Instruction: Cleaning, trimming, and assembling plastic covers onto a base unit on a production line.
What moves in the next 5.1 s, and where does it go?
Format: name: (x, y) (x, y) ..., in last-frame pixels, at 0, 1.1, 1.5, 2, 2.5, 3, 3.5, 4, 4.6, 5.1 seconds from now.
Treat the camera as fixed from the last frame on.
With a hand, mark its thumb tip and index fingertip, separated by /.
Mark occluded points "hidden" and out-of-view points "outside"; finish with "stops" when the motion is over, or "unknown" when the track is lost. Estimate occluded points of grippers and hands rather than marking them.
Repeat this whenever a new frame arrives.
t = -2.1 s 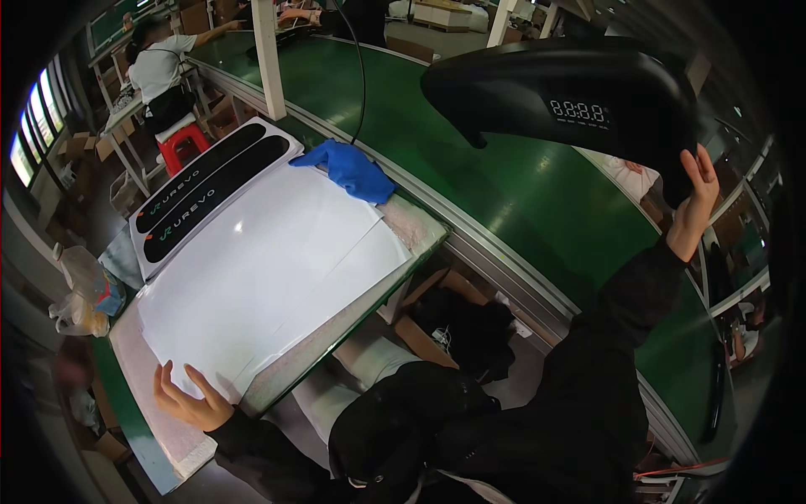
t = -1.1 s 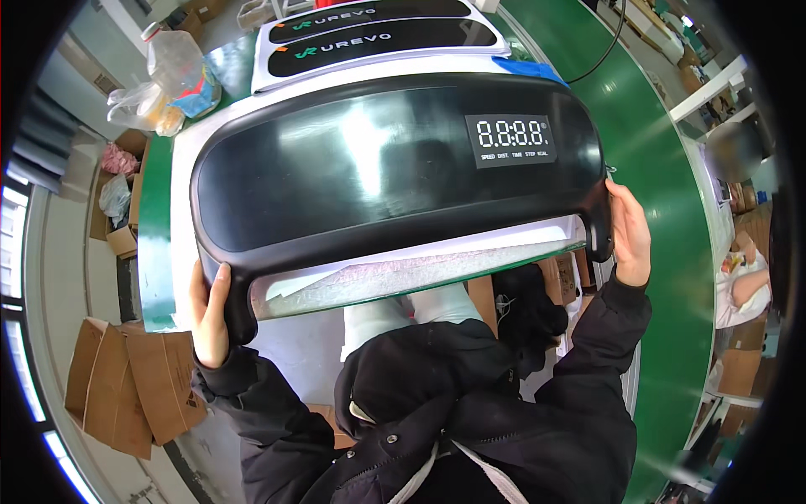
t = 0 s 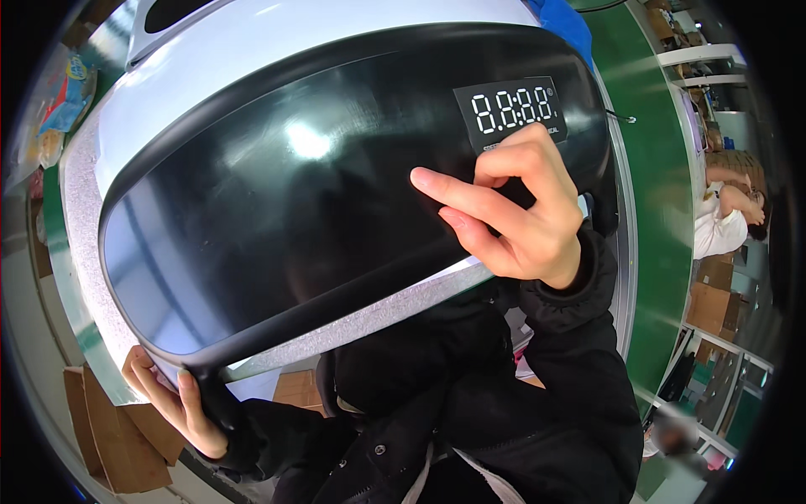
black plastic cover with digital display: (346, 183) (348, 195) (342, 194) (347, 200) (357, 204) (369, 184) (372, 159) (363, 168) (368, 146) (353, 169)
blue cleaning cloth: (563, 23) (563, 23) (563, 23) (563, 23) (563, 23) (563, 23) (546, 15) (640, 71) (211, 205) (573, 104)
left hand: (172, 376)/(147, 343) (163, 387)/(138, 353) (158, 389)/(131, 360) (165, 386)/(134, 347) (167, 396)/(140, 361) (174, 385)/(146, 344) (181, 346)/(160, 335) (184, 342)/(162, 338) (192, 339)/(164, 329) (202, 344)/(156, 317)
right hand: (459, 204)/(428, 179) (458, 223)/(417, 196) (454, 236)/(412, 195) (457, 238)/(408, 196) (471, 235)/(431, 207) (476, 234)/(440, 214) (563, 40)/(567, 20) (648, 89)/(655, 66) (163, 345)/(113, 286) (566, 91)/(573, 57)

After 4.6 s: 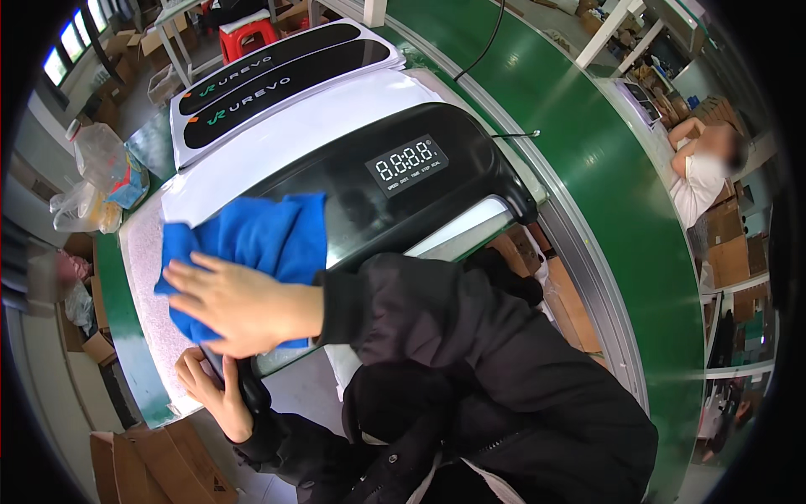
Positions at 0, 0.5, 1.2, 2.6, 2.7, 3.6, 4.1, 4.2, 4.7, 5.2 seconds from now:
black plastic cover with digital display: (343, 214) (330, 222) (342, 206) (323, 196) (322, 198) (324, 203) (346, 208) (344, 206) (353, 210) (387, 206)
blue cleaning cloth: (246, 258) (469, 141) (242, 278) (235, 273) (230, 286) (462, 167) (279, 256) (281, 265) (485, 170) (394, 204)
left hand: (228, 357)/(205, 354) (237, 350)/(202, 337) (262, 353)/(214, 340) (247, 354)/(201, 335) (245, 358)/(203, 337) (249, 360)/(194, 342) (241, 361)/(185, 345) (236, 368)/(190, 354) (251, 373)/(194, 351) (263, 361)/(211, 339)
right hand: (207, 345)/(177, 296) (460, 134)/(458, 108) (209, 360)/(183, 333) (198, 346)/(176, 320) (205, 371)/(187, 351) (421, 148)/(440, 117) (205, 363)/(183, 345) (217, 373)/(197, 358) (446, 157)/(453, 130) (317, 246)/(320, 202)

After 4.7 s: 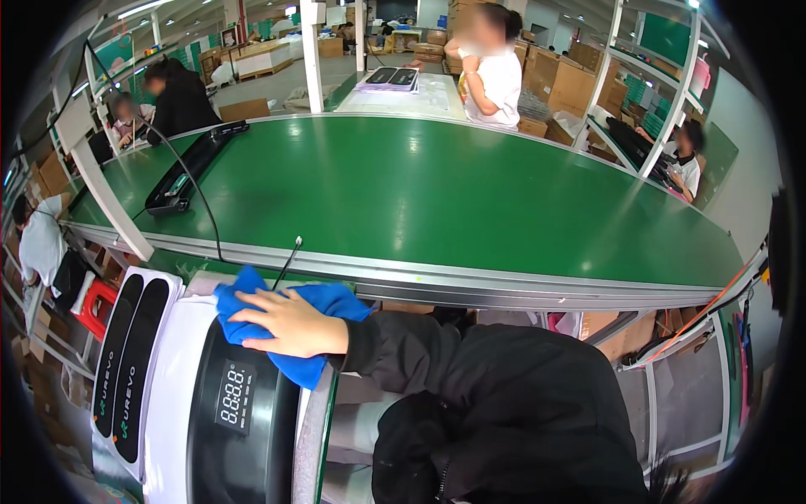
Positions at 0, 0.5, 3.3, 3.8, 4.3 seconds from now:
black plastic cover with digital display: (243, 435) (258, 412) (244, 442) stops
blue cleaning cloth: (290, 321) (254, 417) (209, 287) stops
small black-wrapped trimming blade: hidden hidden (392, 158) (364, 158) (298, 162)
right hand: (251, 351)/(238, 324) (239, 487)/(212, 464) (397, 165)/(399, 155) (377, 170)/(372, 162) (309, 154)/(299, 142)

